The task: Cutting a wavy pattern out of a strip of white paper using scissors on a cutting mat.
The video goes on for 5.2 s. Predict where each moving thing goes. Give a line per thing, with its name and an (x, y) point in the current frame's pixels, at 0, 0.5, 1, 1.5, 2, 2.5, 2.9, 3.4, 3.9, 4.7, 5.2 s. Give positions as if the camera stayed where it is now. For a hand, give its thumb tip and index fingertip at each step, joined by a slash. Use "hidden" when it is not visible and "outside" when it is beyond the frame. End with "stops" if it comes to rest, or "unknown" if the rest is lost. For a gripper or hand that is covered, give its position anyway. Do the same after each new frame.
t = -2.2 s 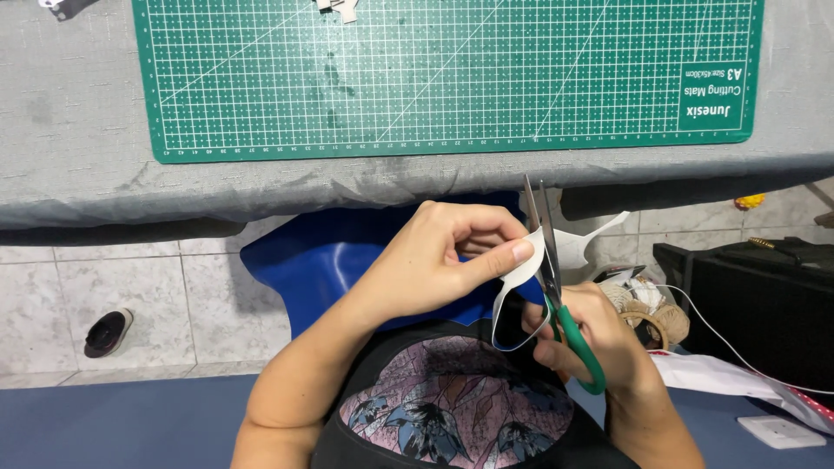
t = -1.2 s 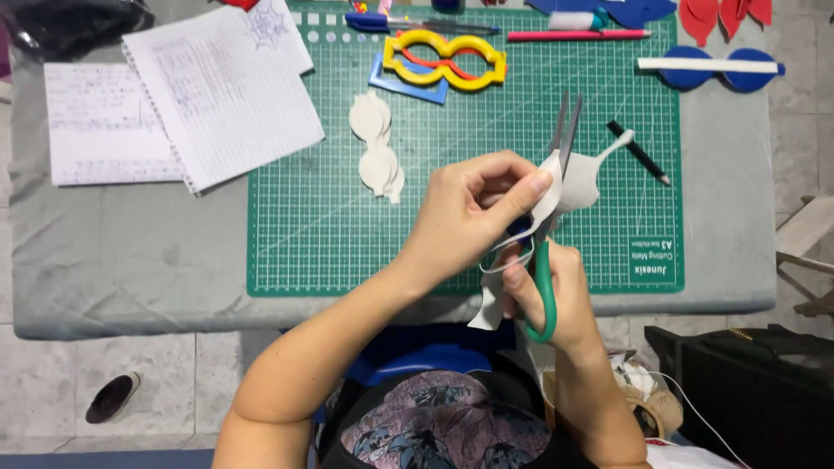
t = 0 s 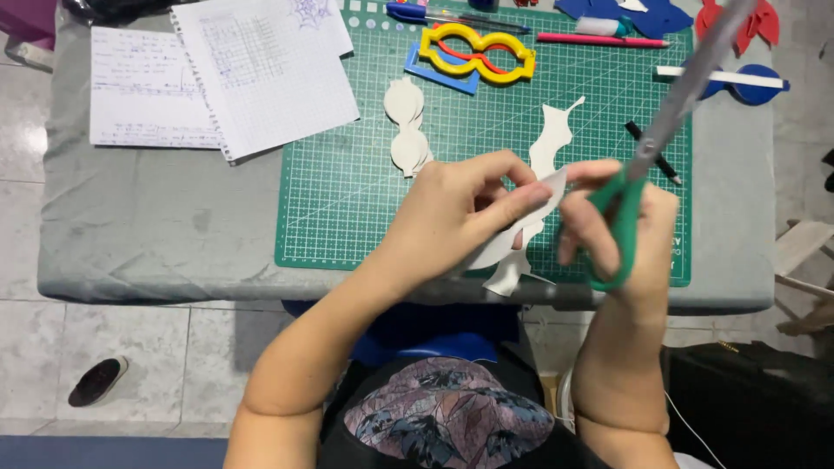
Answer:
green-handled scissors: (644, 154) (664, 70) (601, 299) (586, 300) (585, 297) (604, 287) (607, 288) (627, 288) (632, 289) (588, 264) (586, 289)
narrow white leaf-chain cutout: (524, 221) (534, 183) (510, 211) (513, 219) (513, 220) (430, 105) (413, 132) (403, 80) (414, 75) stops
wide wavy white paper strip: (537, 176) (537, 176) (537, 176) (537, 176) (537, 176) (537, 176) (537, 176) (537, 176) (537, 176) (537, 176) (535, 194)
left hand: (547, 197)/(529, 204) (514, 231)/(519, 205) (508, 238)/(525, 201) (510, 242)/(528, 210) (513, 243)/(530, 212) (438, 146)/(440, 98) (428, 162)/(420, 121) (424, 55)/outside (456, 123)/(452, 99) (527, 297)/(508, 280) (529, 294)/(527, 291)
right hand: (568, 195)/(563, 177) (581, 105)/(588, 115) (592, 359)/(607, 340) (573, 356)/(611, 336) (573, 355)/(612, 334) (586, 340)/(632, 327) (587, 343)/(615, 330) (598, 344)/(617, 328) (586, 330)/(603, 335) (541, 282)/(541, 279) (551, 319)/(547, 327)

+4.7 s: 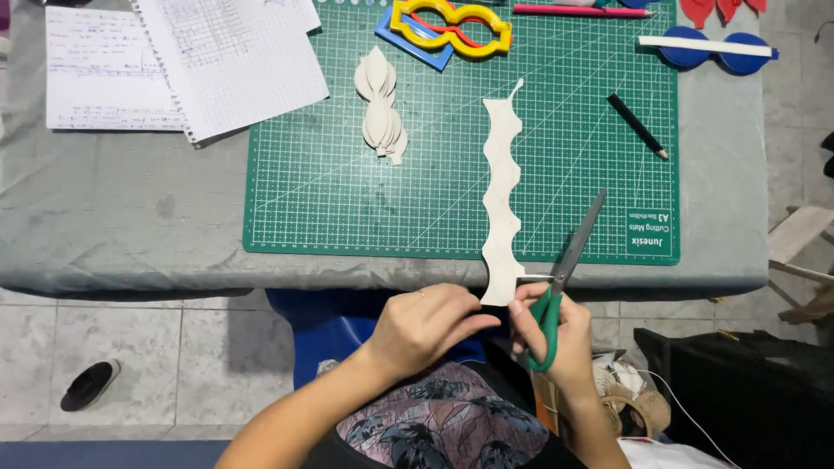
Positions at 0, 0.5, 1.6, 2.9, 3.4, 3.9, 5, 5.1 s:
green-handled scissors: (558, 284) (558, 308) (503, 346) (501, 342) (503, 338) (504, 337) (505, 343) (505, 344)
wide wavy white paper strip: (499, 198) (487, 220) (458, 204) (461, 204) (455, 208) (455, 209) (463, 216) (462, 216)
left hand: (496, 322)/(476, 306) (500, 317)/(499, 314) (487, 302)/(486, 303) (491, 307)/(486, 310) (497, 309)/(489, 318) (498, 311)/(490, 318) (497, 314)/(484, 321) (496, 314)/(484, 321)
right hand: (513, 304)/(514, 301) (525, 342)/(523, 349) (486, 389)/(493, 382) (483, 380)/(491, 379) (489, 379)/(480, 376) (491, 377)/(485, 380) (492, 383)/(493, 386) (492, 384)/(496, 389)

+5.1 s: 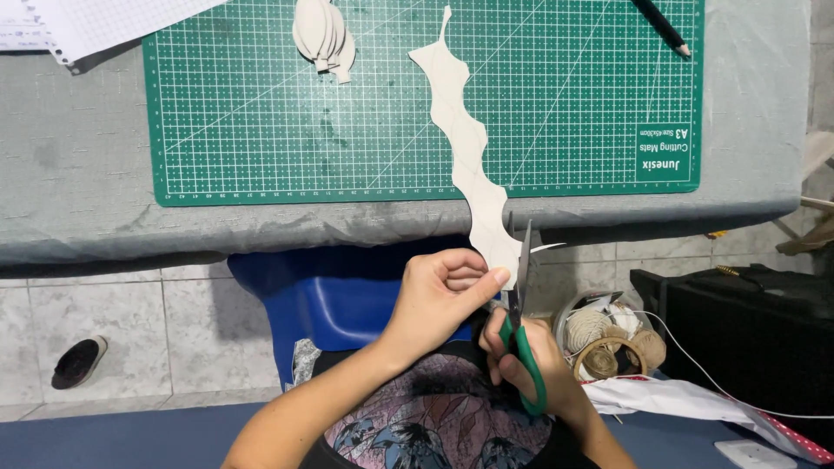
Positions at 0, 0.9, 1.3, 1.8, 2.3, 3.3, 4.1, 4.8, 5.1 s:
green-handled scissors: (516, 310) (518, 314) (523, 318) (524, 322) (530, 324) (533, 323) (535, 323) (528, 331) (527, 329)
wide wavy white paper strip: (469, 165) (481, 174) (482, 179) (493, 187) (496, 192) (509, 205) (513, 207) (496, 222) (495, 223)
left hand: (506, 276)/(491, 283) (507, 278)/(494, 290) (505, 281)/(491, 293) (506, 284)/(500, 290) (507, 290)/(504, 290) (508, 297)/(507, 296) (506, 285)/(504, 293) (511, 295)/(508, 308) (513, 294)/(506, 309)
right hand: (504, 361)/(504, 357) (510, 364)/(507, 357) (508, 364)/(516, 364) (525, 375)/(519, 366) (521, 374)/(536, 366) (536, 380)/(547, 361) (540, 380)/(552, 364) (527, 382)/(512, 371) (524, 376)/(515, 372)

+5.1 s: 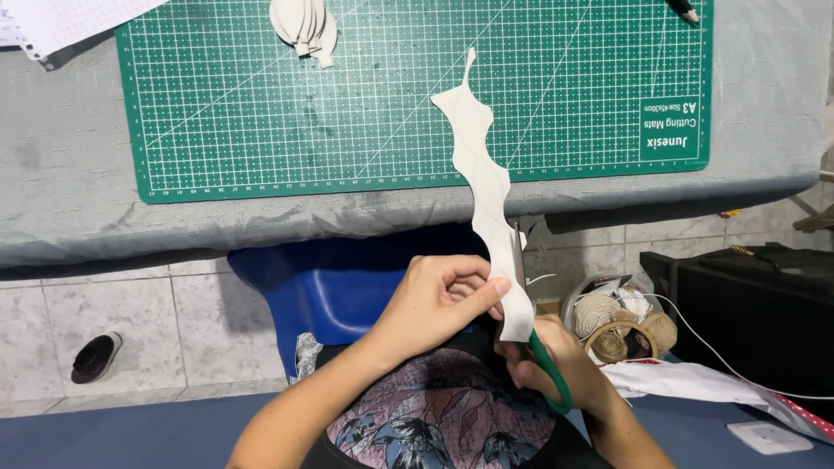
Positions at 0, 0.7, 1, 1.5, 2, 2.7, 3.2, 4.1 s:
wide wavy white paper strip: (490, 211) (488, 219) (478, 222) (476, 221) (485, 221) (485, 221) (490, 224) (497, 230)
left hand: (509, 285)/(503, 301) (512, 276)/(502, 290) (511, 273)/(506, 285) (509, 272)/(504, 284) (509, 271)/(498, 286) (507, 272)/(496, 286) (506, 271)/(503, 277) (505, 275)/(484, 294)
right hand: (522, 369)/(516, 363) (516, 366)/(506, 354) (511, 360)/(500, 349) (513, 362)/(506, 352) (513, 361)/(503, 348) (515, 358)/(498, 354) (512, 358)/(492, 345) (522, 367)/(514, 370)

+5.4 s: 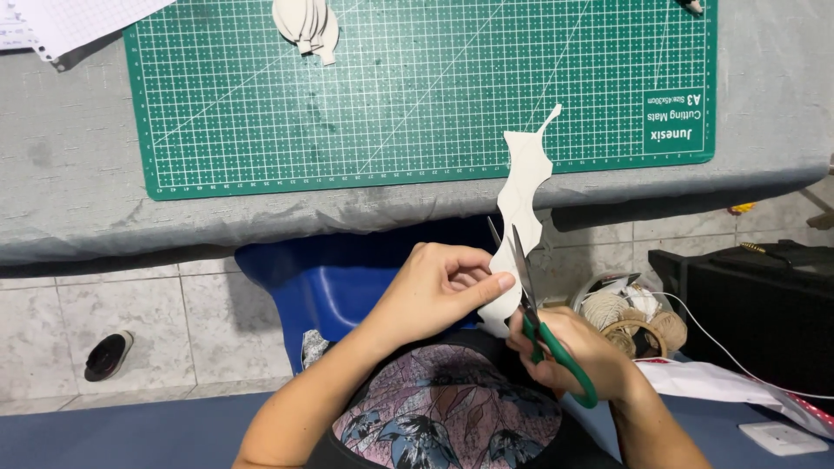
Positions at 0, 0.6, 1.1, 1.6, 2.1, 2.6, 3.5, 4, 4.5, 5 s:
left hand: (511, 280)/(501, 297) (513, 281)/(507, 294) (508, 273)/(509, 278) (512, 274)/(511, 288) (514, 276)/(515, 289) (517, 274)/(518, 287) (527, 262)/(523, 273) (528, 264)/(521, 277) (526, 262)/(518, 275) (526, 265)/(514, 283)
right hand: (527, 363)/(533, 352) (534, 367)/(548, 357) (528, 367)/(542, 361) (519, 365)/(518, 360) (517, 363)/(511, 353) (508, 353)/(509, 357) (518, 354)/(511, 349) (525, 344)/(503, 333) (515, 349)/(514, 351) (524, 350)/(493, 337)

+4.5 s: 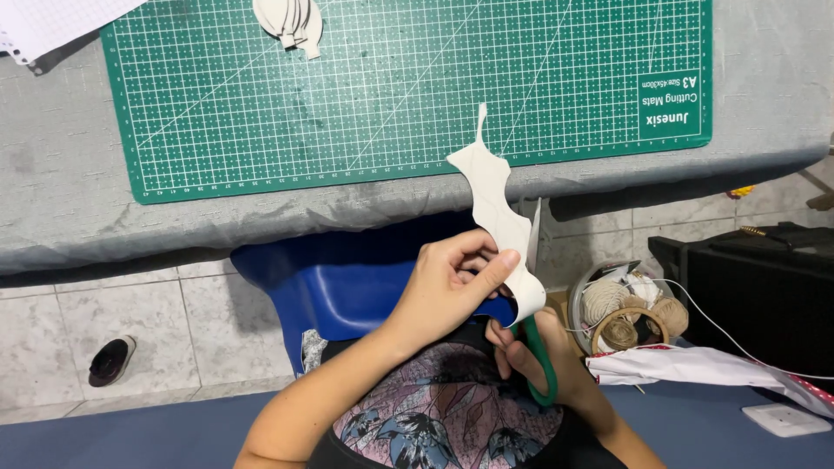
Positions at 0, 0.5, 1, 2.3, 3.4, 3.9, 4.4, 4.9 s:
wide wavy white paper strip: (504, 229) (505, 233) (501, 235) (501, 239) (505, 242) (509, 242) stops
left hand: (516, 258)/(510, 271) (516, 262)/(506, 280) (513, 265)/(495, 284) (511, 266)/(493, 284) (508, 270)/(496, 288) (511, 272)/(503, 285) (512, 270)/(507, 276) (510, 263)/(504, 275)
right hand: (509, 347)/(509, 348) (518, 348)/(489, 334) (514, 352)/(520, 360) (520, 355)/(533, 359) (525, 357)/(541, 353) (536, 356)/(532, 342) (525, 353)/(541, 345) (513, 357)/(511, 346)

